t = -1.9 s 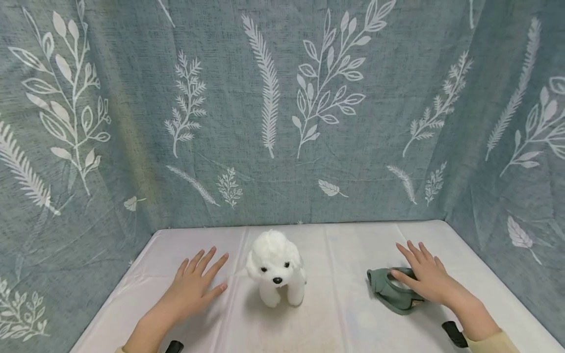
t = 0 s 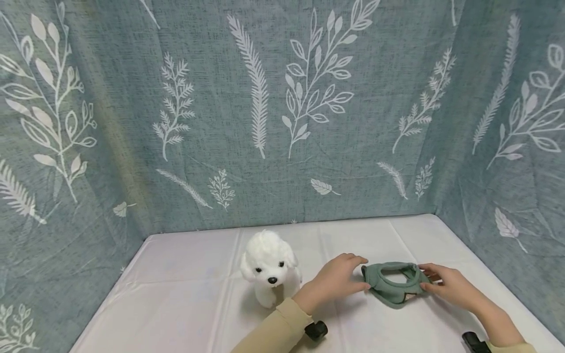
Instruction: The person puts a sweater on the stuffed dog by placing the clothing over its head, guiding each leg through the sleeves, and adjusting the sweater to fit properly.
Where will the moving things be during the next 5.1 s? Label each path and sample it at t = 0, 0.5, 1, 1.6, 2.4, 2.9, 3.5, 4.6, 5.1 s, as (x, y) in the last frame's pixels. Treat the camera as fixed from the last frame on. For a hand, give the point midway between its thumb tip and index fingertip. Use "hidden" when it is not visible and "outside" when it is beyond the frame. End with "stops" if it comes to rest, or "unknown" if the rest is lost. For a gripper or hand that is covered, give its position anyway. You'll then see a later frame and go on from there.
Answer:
small green sweater: (395, 283) (393, 285) (388, 285) (380, 279) (330, 257) (301, 246) (270, 245) (260, 250) (259, 252)
left hand: (355, 271) (356, 275) (349, 272) (339, 264) (289, 243) (259, 233) (230, 234) (220, 242) (219, 246)
right hand: (402, 274) (401, 276) (397, 274) (390, 264) (347, 241) (321, 228) (290, 227) (276, 229) (277, 230)

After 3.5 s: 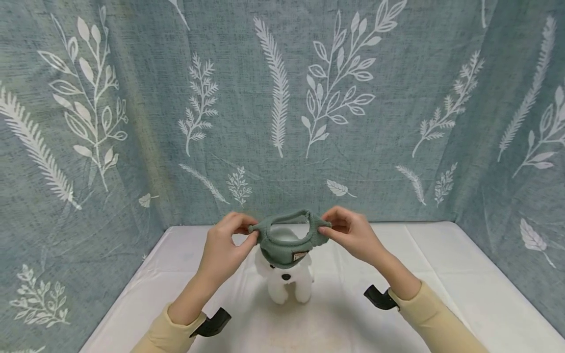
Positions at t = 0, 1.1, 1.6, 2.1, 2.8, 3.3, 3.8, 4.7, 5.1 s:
small green sweater: (288, 241) (278, 246) (277, 248) (279, 248) (277, 248) (277, 247) (276, 247) (280, 259) (281, 264)
left hand: (249, 229) (238, 237) (236, 241) (240, 245) (245, 267) (253, 265) (252, 268) (250, 276) (248, 279)
right hand: (307, 225) (293, 227) (293, 228) (298, 233) (297, 254) (290, 253) (287, 255) (294, 270) (296, 275)

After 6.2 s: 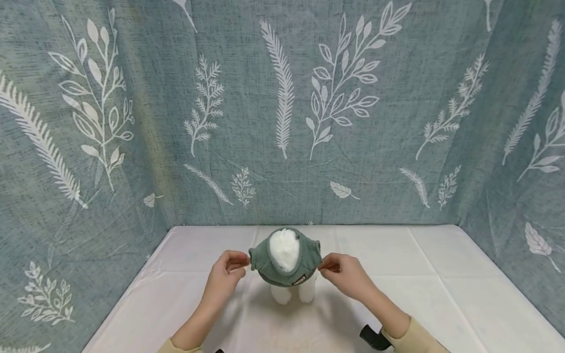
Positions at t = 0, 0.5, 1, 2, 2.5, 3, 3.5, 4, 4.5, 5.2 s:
small green sweater: (285, 268) (286, 271) (286, 271) (288, 273) (288, 272) (290, 270) (290, 272) (290, 273) (290, 275) (290, 280)
left hand: (239, 259) (266, 243) (265, 245) (261, 250) (262, 246) (272, 238) (276, 241) stops
right hand: (307, 263) (288, 242) (283, 243) (289, 246) (291, 244) (297, 263) (290, 275) (290, 278) (289, 281) (288, 291)

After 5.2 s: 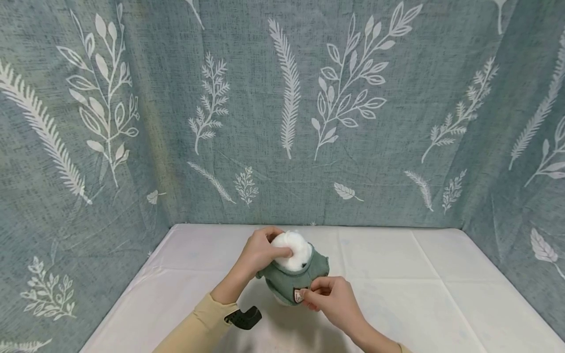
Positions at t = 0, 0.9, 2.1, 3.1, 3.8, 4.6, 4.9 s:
right hand: (291, 292) (290, 301) (291, 295) (307, 256) (311, 258) (308, 267) (307, 268)

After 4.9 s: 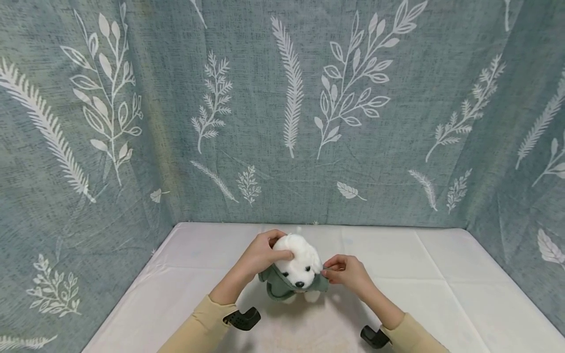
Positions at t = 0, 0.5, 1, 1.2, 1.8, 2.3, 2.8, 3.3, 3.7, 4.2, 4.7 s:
left hand: (282, 245) (281, 238) (262, 246) (261, 252) (257, 260) (256, 264) (263, 269) (262, 267) (261, 264) (257, 261) (256, 261)
right hand: (310, 267) (308, 245) (283, 239) (279, 240) (282, 241) (282, 243) (283, 243) (297, 239) (314, 263) (313, 254) (314, 256)

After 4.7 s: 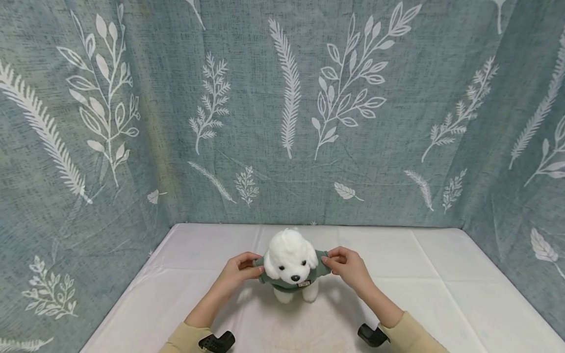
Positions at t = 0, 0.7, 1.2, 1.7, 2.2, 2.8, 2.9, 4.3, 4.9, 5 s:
white stuffed dog: (292, 265) (292, 265) (292, 265) (294, 264) (302, 268) (304, 268) (302, 268) (299, 274) (304, 276) (305, 275)
small green sweater: (292, 281) (292, 281) (293, 282) (294, 283) (302, 282) (304, 277) (302, 276) (296, 272) (298, 268) (299, 266)
left hand: (254, 262) (253, 266) (255, 251) (266, 253) (272, 248) (269, 243) (267, 240) (267, 246) stops
right hand: (312, 256) (312, 258) (315, 246) (300, 255) (307, 248) (306, 247) (304, 249) (299, 263) (303, 256) (308, 254)

